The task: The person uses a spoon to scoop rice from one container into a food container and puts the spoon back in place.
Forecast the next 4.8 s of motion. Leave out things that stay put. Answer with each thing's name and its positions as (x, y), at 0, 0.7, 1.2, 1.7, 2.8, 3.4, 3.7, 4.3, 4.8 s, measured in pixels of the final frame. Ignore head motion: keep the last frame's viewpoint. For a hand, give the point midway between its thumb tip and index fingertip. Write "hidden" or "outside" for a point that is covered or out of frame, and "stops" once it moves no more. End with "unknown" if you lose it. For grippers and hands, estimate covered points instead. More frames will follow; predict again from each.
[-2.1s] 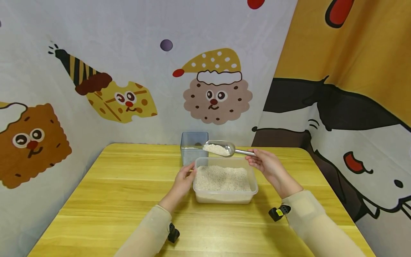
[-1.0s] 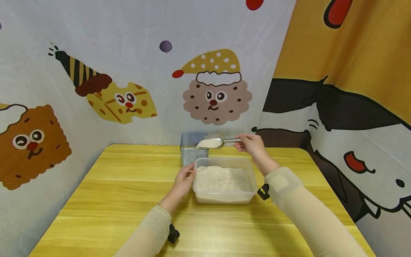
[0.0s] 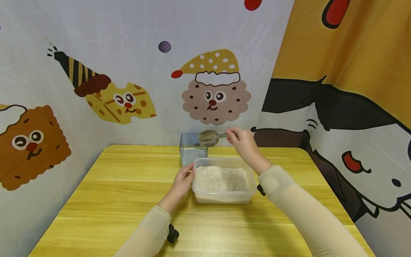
metal scoop: (211, 138) (216, 141) (224, 149) (233, 163) (241, 172) (239, 181) (237, 183) (228, 184) (221, 183)
right hand: (227, 133) (241, 139) (250, 150) (260, 161) (258, 176) (256, 179) (255, 179) (248, 179) (240, 179)

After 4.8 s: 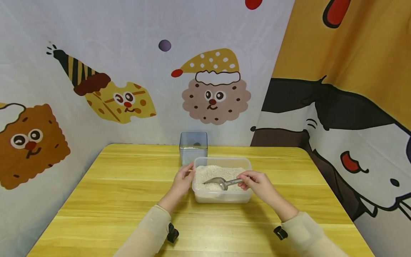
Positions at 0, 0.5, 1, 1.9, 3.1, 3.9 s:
metal scoop: (221, 183) (217, 182) (218, 180) (225, 175) (228, 158) (220, 140)
right hand: (239, 179) (234, 178) (240, 175) (251, 171) (254, 158) (245, 138)

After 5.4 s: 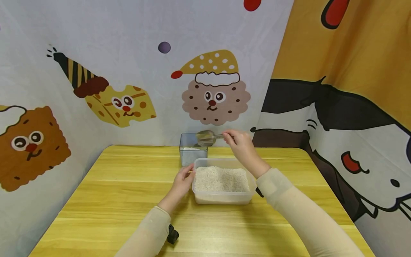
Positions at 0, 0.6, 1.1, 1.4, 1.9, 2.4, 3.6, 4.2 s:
metal scoop: (209, 138) (214, 140) (226, 149) (229, 155) (227, 166) (221, 170) (216, 182) (217, 179)
right hand: (223, 134) (238, 136) (252, 149) (256, 155) (251, 164) (240, 171) (234, 176) (240, 174)

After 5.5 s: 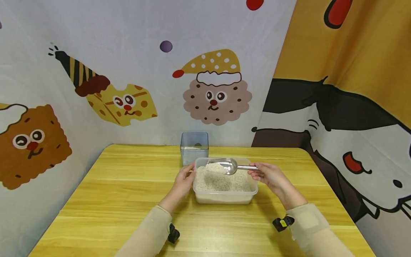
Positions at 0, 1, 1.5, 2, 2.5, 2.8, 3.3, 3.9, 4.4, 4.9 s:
metal scoop: (228, 167) (223, 141) (220, 139) (219, 137) (215, 136) (215, 137) (218, 141) (228, 157) (232, 168) (241, 171)
right hand: (253, 165) (248, 141) (244, 135) (239, 131) (231, 133) (231, 134) (244, 139) (255, 156) (256, 166) (259, 171)

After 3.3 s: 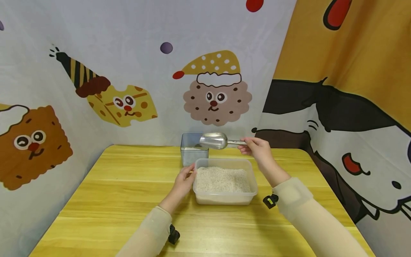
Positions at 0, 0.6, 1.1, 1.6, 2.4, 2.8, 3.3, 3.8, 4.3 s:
metal scoop: (218, 141) (228, 157) (232, 169) (241, 172) (232, 179) (222, 180) (215, 181) (218, 178) (224, 174)
right hand: (244, 140) (255, 157) (256, 167) (258, 172) (254, 173) (244, 174) (236, 175) (242, 172) (250, 169)

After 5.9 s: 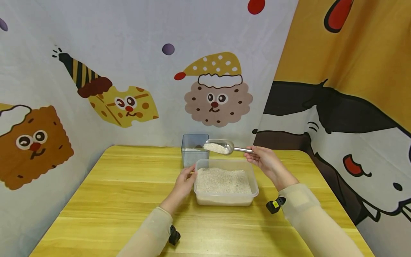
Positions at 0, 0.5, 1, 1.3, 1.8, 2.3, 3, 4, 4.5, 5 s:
metal scoop: (225, 147) (223, 145) (221, 144) (220, 142) (216, 142) (217, 143) (229, 157) (244, 175) (239, 184) (229, 185)
right hand: (250, 148) (248, 143) (245, 138) (240, 135) (230, 135) (239, 138) (256, 154) (258, 173) (256, 177) (249, 179)

